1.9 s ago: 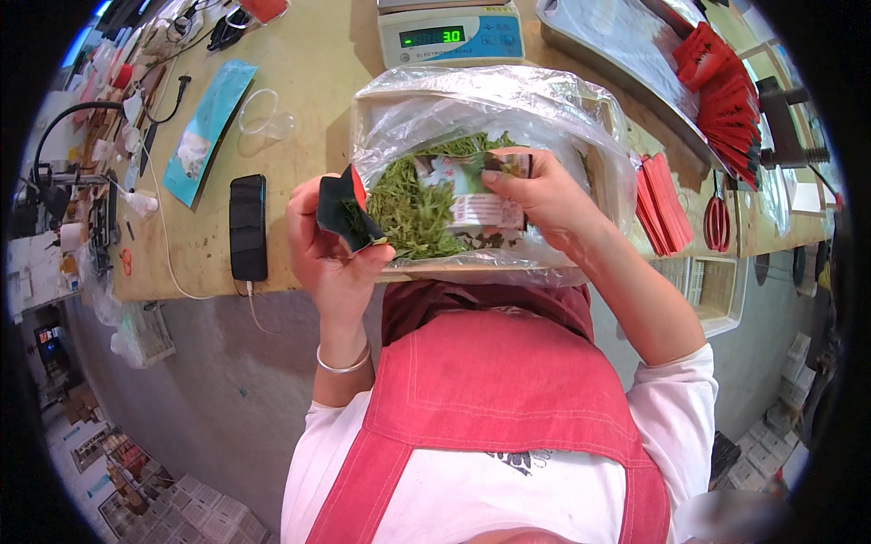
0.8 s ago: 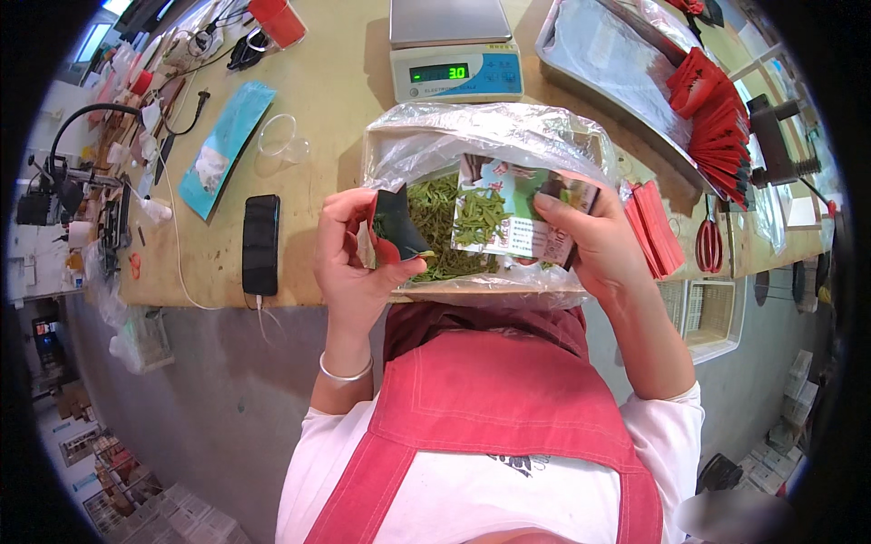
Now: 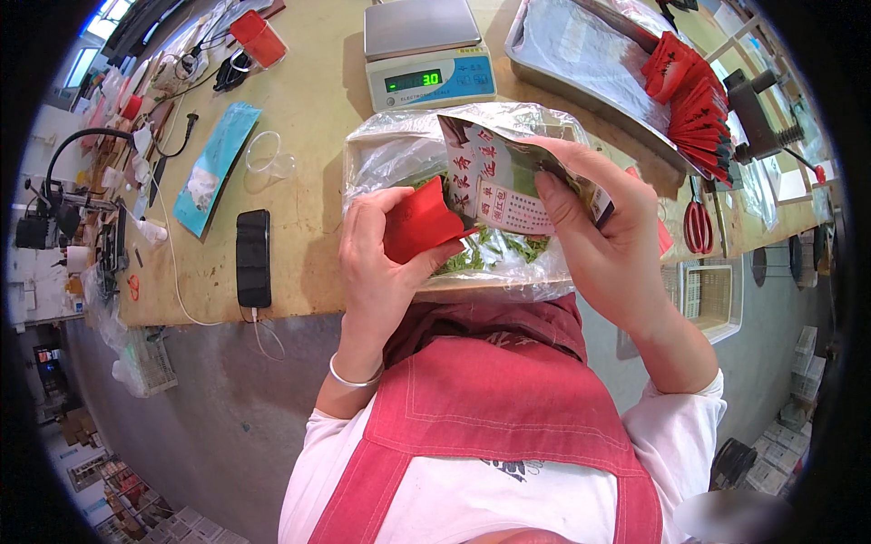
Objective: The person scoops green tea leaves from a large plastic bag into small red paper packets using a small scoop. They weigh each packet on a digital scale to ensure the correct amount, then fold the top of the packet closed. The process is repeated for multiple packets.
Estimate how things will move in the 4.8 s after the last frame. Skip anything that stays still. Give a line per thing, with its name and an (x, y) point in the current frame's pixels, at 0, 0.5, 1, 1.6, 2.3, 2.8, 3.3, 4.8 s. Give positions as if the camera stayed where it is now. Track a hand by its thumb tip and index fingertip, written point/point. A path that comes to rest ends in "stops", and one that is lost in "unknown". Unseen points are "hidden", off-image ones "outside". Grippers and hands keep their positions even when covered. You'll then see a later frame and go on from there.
small red paper packet: (423, 222) (391, 226) (373, 225) (353, 232) (381, 231) (420, 223) (435, 220) (463, 227)
printed card scoop: (517, 180) (481, 234) (454, 242) (460, 237) (490, 212) (538, 175) (545, 135) (499, 192)
left hand: (454, 244)/(410, 197) (423, 251)/(366, 198) (412, 251)/(347, 203) (402, 259)/(332, 208) (418, 256)/(355, 202) (453, 243)/(412, 192) (463, 245)/(422, 194) (463, 252)/(445, 197)
right hand: (534, 188)/(516, 150) (507, 228)/(489, 209) (473, 240)/(454, 228) (461, 227)/(457, 220) (503, 199)/(494, 182) (552, 166)/(537, 144) (567, 147)/(550, 109) (508, 213)/(502, 179)

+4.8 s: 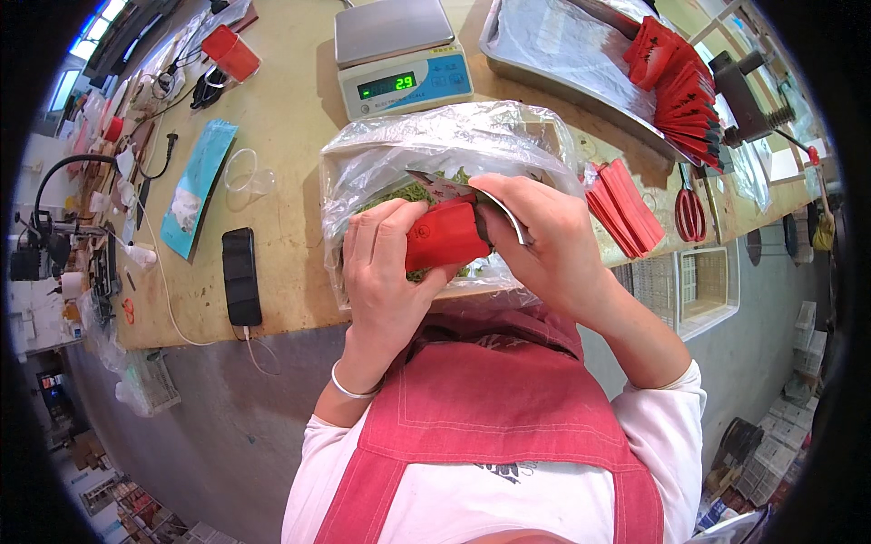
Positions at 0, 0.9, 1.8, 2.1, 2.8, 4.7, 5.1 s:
small red paper packet: (444, 235) (422, 221) (432, 218) (428, 221) (425, 218) (308, 260) (329, 254)
printed card scoop: (476, 199) (497, 220) (498, 204) (496, 176) (539, 190) (444, 246) (469, 223)
left hand: (446, 259)/(422, 207) (447, 245)/(399, 198) (434, 244)/(406, 198) (445, 245)/(406, 200) (456, 241)/(400, 198) (353, 274)/(280, 239) (383, 272)/(301, 229)
right hand: (487, 219)/(478, 185) (503, 227)/(491, 196) (510, 210)/(504, 187) (522, 183)/(521, 153) (566, 196)/(554, 175) (452, 238)/(445, 219) (487, 215)/(479, 186)

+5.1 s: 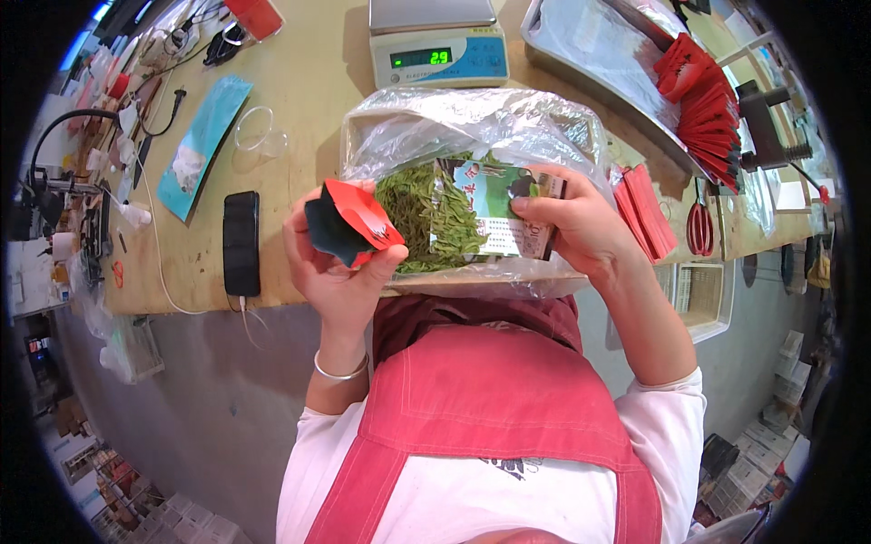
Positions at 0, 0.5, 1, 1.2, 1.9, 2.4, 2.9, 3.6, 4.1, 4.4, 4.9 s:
small red paper packet: (351, 224) (433, 202) (446, 209) (444, 206) (356, 189) (346, 196) (321, 206) (330, 208) (384, 210) (422, 213) (430, 198)
printed card scoop: (495, 208) (572, 156) (560, 156) (560, 156) (462, 207) (460, 234) (457, 216) (472, 213) (528, 176) (541, 161) (569, 172)
left hand: (409, 249)/(321, 194) (457, 229)/(416, 173) (471, 231)/(436, 171) (470, 229)/(435, 169) (413, 214)/(345, 169) (405, 223)/(330, 174) (383, 228)/(305, 184) (389, 230)/(316, 187) (420, 232)/(362, 184) (448, 239)/(409, 185) (470, 244)/(425, 177)
right hand: (517, 202)/(508, 171) (602, 161)/(583, 125) (580, 167)/(585, 117) (592, 172)/(587, 125) (498, 213)/(474, 189) (488, 228)/(468, 212) (470, 215)/(457, 201) (488, 205)/(480, 183) (566, 182)/(551, 143) (582, 173)/(574, 126) (611, 202)/(607, 163)

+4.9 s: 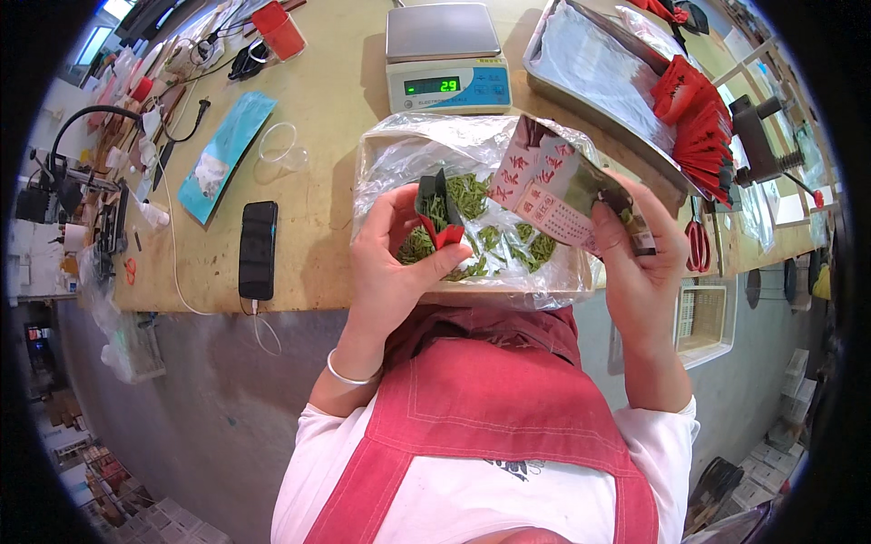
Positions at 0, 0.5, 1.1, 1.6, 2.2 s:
small red paper packet: (438, 212) (420, 31) (445, 30) (435, 32) (447, 28)
printed card scoop: (561, 188) (508, 245) (520, 248) (515, 248) (509, 241)
left hand: (472, 254)/(434, 193) (435, 56)/(413, 15) (441, 28)/outside (420, 26)/outside (441, 42)/(434, 10)
right hand: (598, 214)/(594, 178) (547, 262)/(534, 232) (548, 262)/(539, 233) (546, 264)/(536, 233) (542, 258)/(532, 225)

